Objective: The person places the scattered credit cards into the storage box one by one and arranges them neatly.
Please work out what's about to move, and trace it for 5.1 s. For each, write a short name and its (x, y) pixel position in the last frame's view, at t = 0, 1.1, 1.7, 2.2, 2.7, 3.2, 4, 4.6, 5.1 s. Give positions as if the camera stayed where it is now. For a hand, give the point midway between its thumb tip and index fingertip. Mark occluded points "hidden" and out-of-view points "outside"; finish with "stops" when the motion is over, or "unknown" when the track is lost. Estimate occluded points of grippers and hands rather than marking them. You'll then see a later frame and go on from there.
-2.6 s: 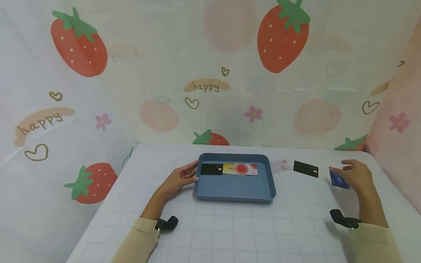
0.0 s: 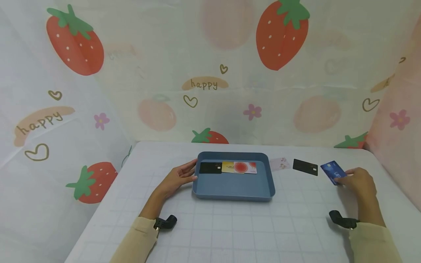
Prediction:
blue VIP card: (334, 172) (333, 162) (322, 157) (307, 157) (296, 156) (286, 157) (270, 165) (255, 166) (244, 171)
right hand: (332, 175) (329, 164) (317, 156) (302, 154) (292, 154) (283, 155) (267, 160) (254, 161) (243, 165)

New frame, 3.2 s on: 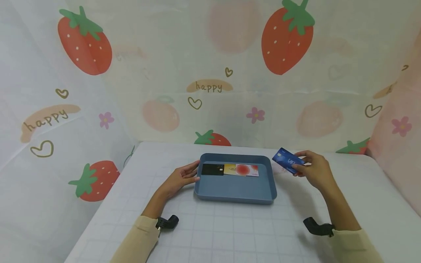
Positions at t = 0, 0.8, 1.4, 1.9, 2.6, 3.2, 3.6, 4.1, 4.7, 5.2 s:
blue VIP card: (289, 161) (272, 167) (258, 168) (246, 173) (231, 177) (221, 181) (218, 181) (215, 182) (212, 184) (210, 184)
right hand: (285, 158) (270, 163) (256, 164) (246, 167) (230, 171) (221, 173) (217, 174) (215, 175) stops

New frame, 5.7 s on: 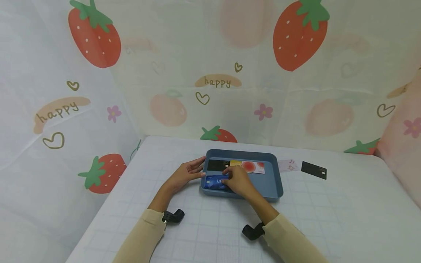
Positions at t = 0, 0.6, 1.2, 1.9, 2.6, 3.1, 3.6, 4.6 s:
right hand: (219, 174) (219, 172) (219, 171) (220, 171) (222, 167) (229, 165) (237, 161) (263, 152)

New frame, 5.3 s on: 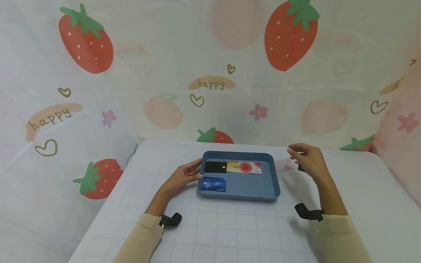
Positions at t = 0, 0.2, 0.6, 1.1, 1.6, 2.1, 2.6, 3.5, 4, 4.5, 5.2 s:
black credit card: (301, 168) (301, 168) (301, 168) (301, 168) (308, 168) (309, 167) (309, 168) (311, 167) (311, 167) (310, 160) (290, 156)
right hand: (280, 147) (286, 147) (296, 149) (302, 156) (306, 161) (306, 168) (307, 170) (310, 168) (311, 165) (310, 157) (293, 152)

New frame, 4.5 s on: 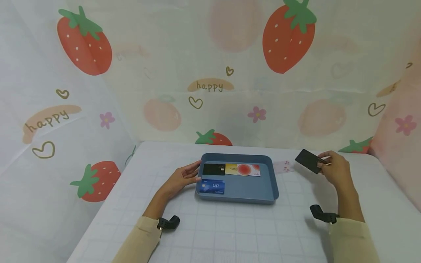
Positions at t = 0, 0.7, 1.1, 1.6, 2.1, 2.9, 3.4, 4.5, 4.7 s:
black credit card: (310, 161) (291, 157) (280, 156) (267, 160) (257, 165) (246, 177) (242, 185) (238, 187) (238, 187)
right hand: (308, 159) (291, 154) (280, 152) (267, 156) (258, 159) (247, 169) (243, 174) (238, 178) (238, 178)

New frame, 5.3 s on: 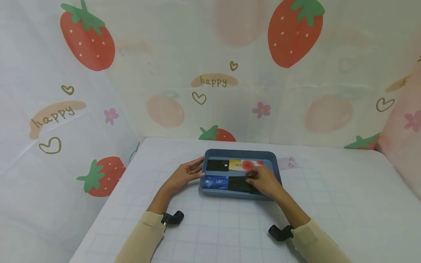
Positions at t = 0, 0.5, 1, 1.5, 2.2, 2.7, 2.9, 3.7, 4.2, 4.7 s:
right hand: (242, 175) (242, 174) (242, 172) (243, 169) (254, 160) (264, 155) (267, 153) (278, 153) (278, 155) (277, 159)

